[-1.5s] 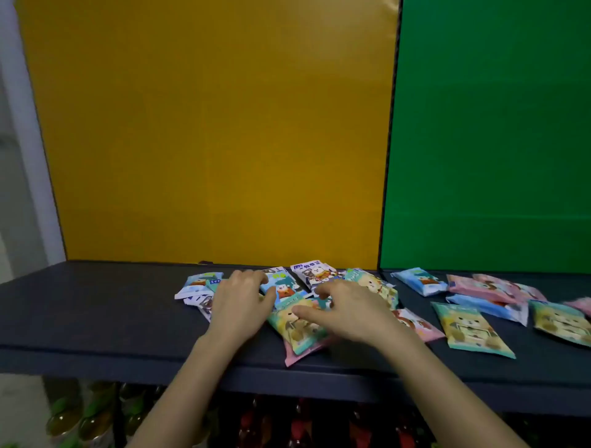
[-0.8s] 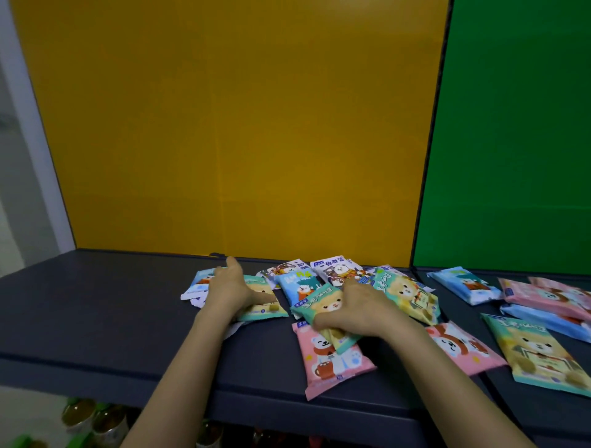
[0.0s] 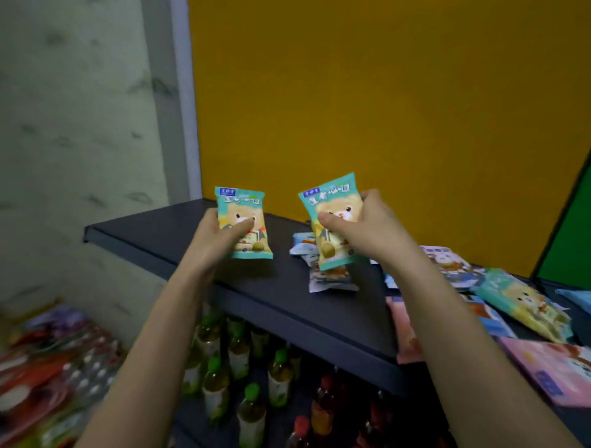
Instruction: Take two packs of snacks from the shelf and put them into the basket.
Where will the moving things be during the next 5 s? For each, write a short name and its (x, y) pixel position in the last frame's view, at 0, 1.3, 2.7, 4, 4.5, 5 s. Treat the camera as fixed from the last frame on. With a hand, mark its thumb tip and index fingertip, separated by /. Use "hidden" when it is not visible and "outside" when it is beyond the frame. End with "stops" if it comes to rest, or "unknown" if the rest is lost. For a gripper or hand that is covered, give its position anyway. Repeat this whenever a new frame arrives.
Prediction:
green and yellow bear snack pack: (243, 223) outside outside stops
green and yellow bear snack pack: (334, 222) outside outside stops
white and purple snack pack: (331, 275) (331, 275) (331, 275) (331, 275) (331, 275) (318, 265)
pink bear snack pack: (405, 331) (405, 331) (405, 331) (405, 331) (405, 331) (423, 319)
left hand: (252, 220)/(239, 215) outside outside (264, 278)/(266, 274) (349, 267)/(304, 258) (330, 273)/(329, 270)
right hand: (318, 211)/(348, 200) outside outside (386, 309)/(387, 294) (386, 311)/(438, 325) (410, 309)/(431, 325)

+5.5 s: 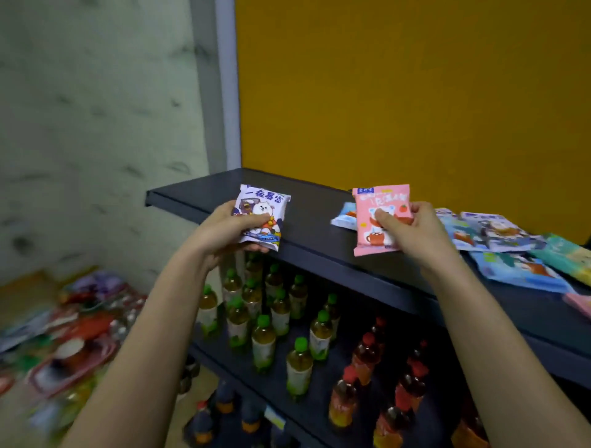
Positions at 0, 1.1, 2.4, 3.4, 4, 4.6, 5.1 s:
white and purple snack pack: (260, 217) outside outside hidden hidden hidden hidden
pink bear snack pack: (382, 219) outside outside hidden hidden hidden hidden
light blue snack pack: (346, 216) (346, 216) (346, 216) (346, 216) (346, 216) (346, 216) (366, 218)
left hand: (272, 216)/(270, 217) outside outside outside (317, 272)/(312, 272) (416, 216)/(405, 216) (372, 222)/(343, 211)
right hand: (373, 207)/(393, 206) outside outside (45, 294)/(59, 277) (448, 331)/(448, 310) (520, 267)/(522, 248) (501, 282)/(503, 259)

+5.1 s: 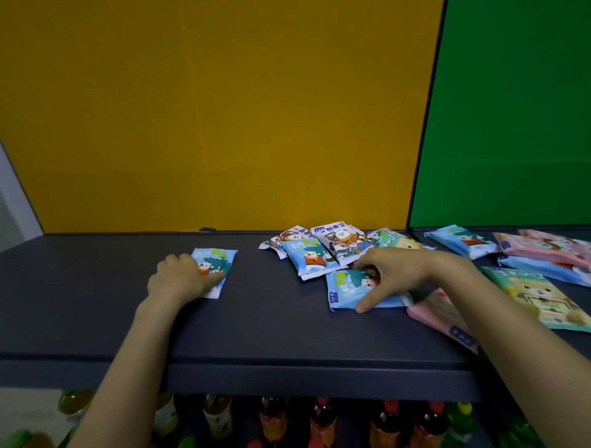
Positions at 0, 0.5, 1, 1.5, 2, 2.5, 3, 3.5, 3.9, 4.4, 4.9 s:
light blue snack pack: (211, 271) (205, 261) outside hidden hidden outside outside hidden hidden hidden hidden
light blue snack pack: (365, 288) (359, 252) outside hidden outside outside outside hidden hidden hidden hidden
left hand: (221, 272)/(187, 266) (215, 260)/(205, 256) outside unknown
right hand: (353, 304)/(351, 272) (339, 257)/(355, 233) outside/(2, 358) unknown

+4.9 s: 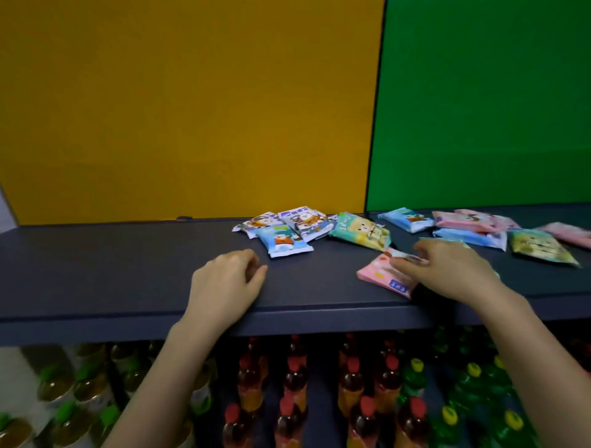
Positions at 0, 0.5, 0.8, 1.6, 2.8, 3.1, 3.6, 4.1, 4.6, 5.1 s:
light blue snack pack: (283, 240) (283, 240) (284, 239) outside outside outside outside outside stops
pink cartoon snack pack: (390, 273) (374, 261) (377, 258) (97, 285) outside outside outside outside stops
left hand: (267, 258)/(257, 258) (296, 223)/(269, 232) (299, 236)/(257, 224) outside outside outside outside unknown
right hand: (389, 259)/(415, 262) (353, 249)/(383, 251) (358, 260)/(384, 237) (71, 295)/(117, 220) outside outside outside outside unknown

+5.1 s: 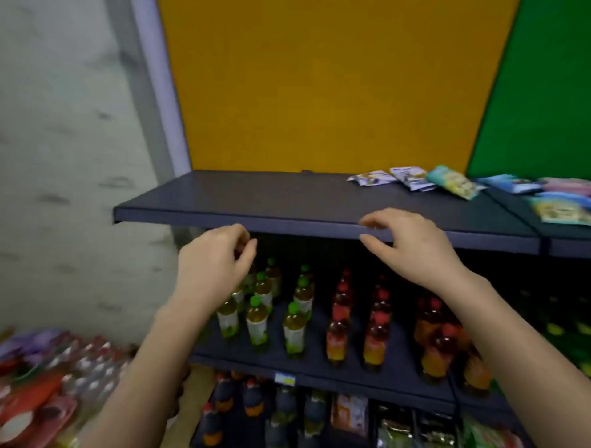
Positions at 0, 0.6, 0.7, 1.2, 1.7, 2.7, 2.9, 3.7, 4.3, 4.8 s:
white and purple snack pack: (413, 177) (413, 177) (413, 177) (413, 177) (416, 173) (191, 267) outside outside outside outside
green and yellow bear snack pack: (453, 182) (453, 182) (453, 182) (453, 182) (489, 178) (295, 233) (192, 324) outside outside outside
left hand: (256, 235)/(246, 240) (431, 193)/(421, 186) (429, 187)/(418, 181) (417, 177)/(398, 176) (440, 173)/(407, 177) (197, 266)/(167, 258) outside outside outside outside
right hand: (359, 232)/(356, 218) (504, 191)/(500, 186) (488, 184)/(486, 176) (438, 185)/(451, 182) (473, 171)/(484, 171) (280, 223)/(280, 220) (174, 314)/(178, 303) outside outside outside

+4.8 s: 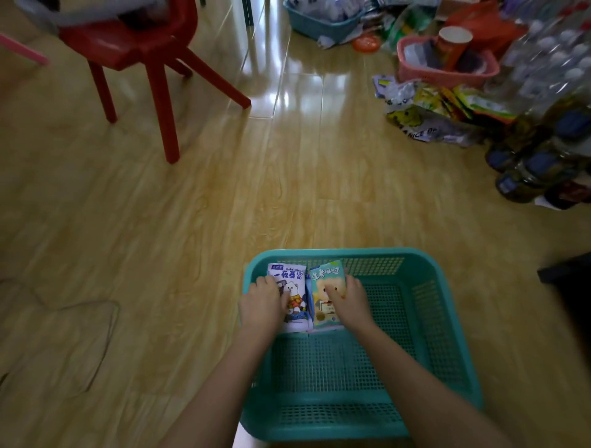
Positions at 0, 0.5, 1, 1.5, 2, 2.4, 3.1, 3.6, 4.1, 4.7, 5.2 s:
green and yellow bear snack pack: (327, 295) (341, 293) stops
left hand: (287, 283)/(270, 281) (387, 52)/(328, 104) unknown
right hand: (326, 284)/(336, 279) (526, 99)/(484, 66) unknown

